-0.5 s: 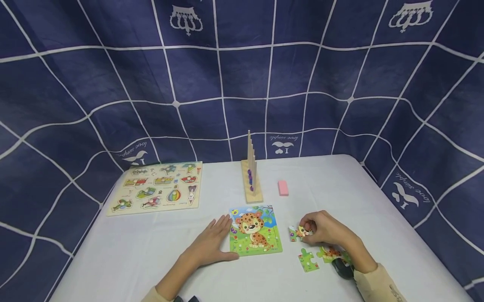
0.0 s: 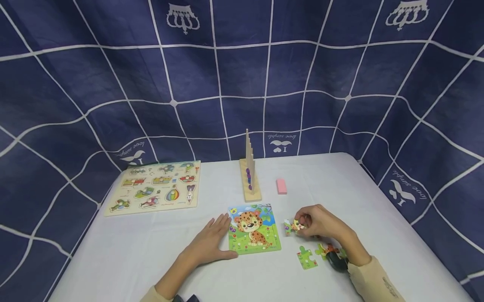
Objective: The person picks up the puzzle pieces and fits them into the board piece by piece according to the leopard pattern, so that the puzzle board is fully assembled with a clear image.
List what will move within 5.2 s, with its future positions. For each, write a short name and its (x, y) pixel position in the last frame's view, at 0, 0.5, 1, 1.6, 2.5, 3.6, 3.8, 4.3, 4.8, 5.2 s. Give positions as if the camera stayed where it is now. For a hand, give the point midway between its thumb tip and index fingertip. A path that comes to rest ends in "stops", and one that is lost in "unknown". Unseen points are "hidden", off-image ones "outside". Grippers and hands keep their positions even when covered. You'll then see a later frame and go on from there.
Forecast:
jigsaw piece with purple flower and leopard cheek: (293, 226) (284, 224) (275, 224) (257, 224) (239, 227) stops
right hand: (297, 232) (288, 230) (280, 229) (262, 230) (243, 233) (238, 231) stops

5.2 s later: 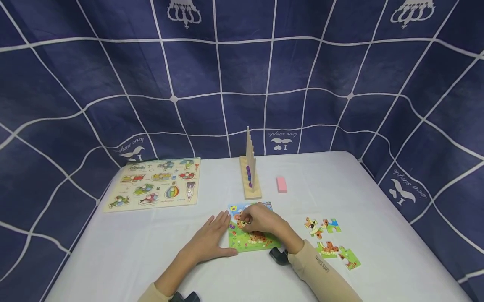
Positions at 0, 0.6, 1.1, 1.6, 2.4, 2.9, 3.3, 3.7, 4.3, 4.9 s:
right hand: (239, 230) (238, 230) (238, 230) (238, 230) (239, 230) (264, 221) (289, 218) (301, 223) (312, 231) (313, 232)

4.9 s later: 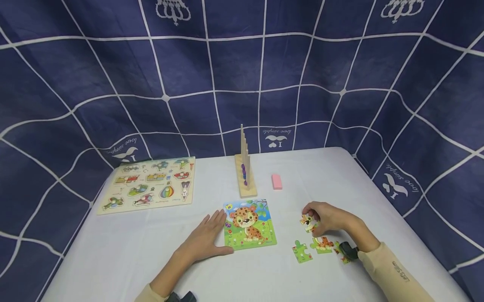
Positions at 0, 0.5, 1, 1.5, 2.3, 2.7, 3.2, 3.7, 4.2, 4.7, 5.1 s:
jigsaw piece with leopard face: (309, 223) (308, 222) (308, 222) (308, 223) (307, 224) (307, 223) (302, 222) (282, 219) (264, 219) (252, 221) (248, 222)
right hand: (308, 229) (307, 228) (308, 228) (309, 227) (311, 228) (310, 227) (305, 224) (284, 222) (266, 221) (254, 222) (249, 223)

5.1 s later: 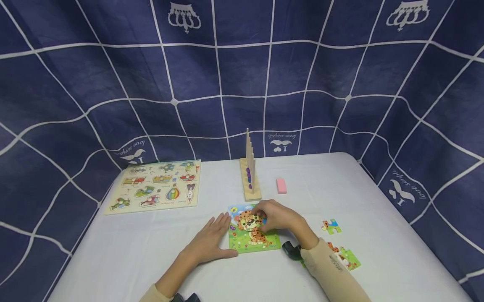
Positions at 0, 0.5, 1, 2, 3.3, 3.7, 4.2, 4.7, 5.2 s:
right hand: (253, 226) (253, 227) (252, 228) (250, 229) (248, 229) (248, 229) (248, 229) (249, 228) (267, 227)

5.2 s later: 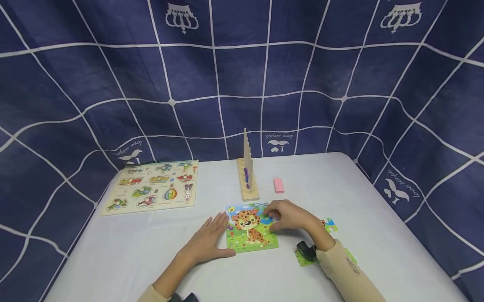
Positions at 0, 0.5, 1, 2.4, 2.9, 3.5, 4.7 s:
jigsaw piece with blue sky and green grass: (330, 225) (330, 225) (330, 225) (327, 226) (327, 226) (328, 225) (316, 222)
right hand: (265, 227) (291, 223) (317, 222) (334, 233) (333, 233) (333, 233) (321, 228)

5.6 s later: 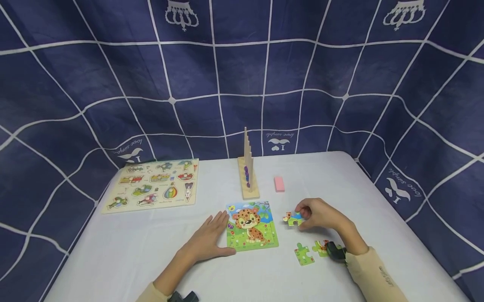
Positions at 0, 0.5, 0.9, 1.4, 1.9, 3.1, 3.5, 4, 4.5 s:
jigsaw piece with blue sky and green grass: (293, 219) (280, 220) (268, 219) (265, 221) stops
right hand: (298, 224) (283, 224) (272, 225) (265, 227) (264, 227) (260, 224) stops

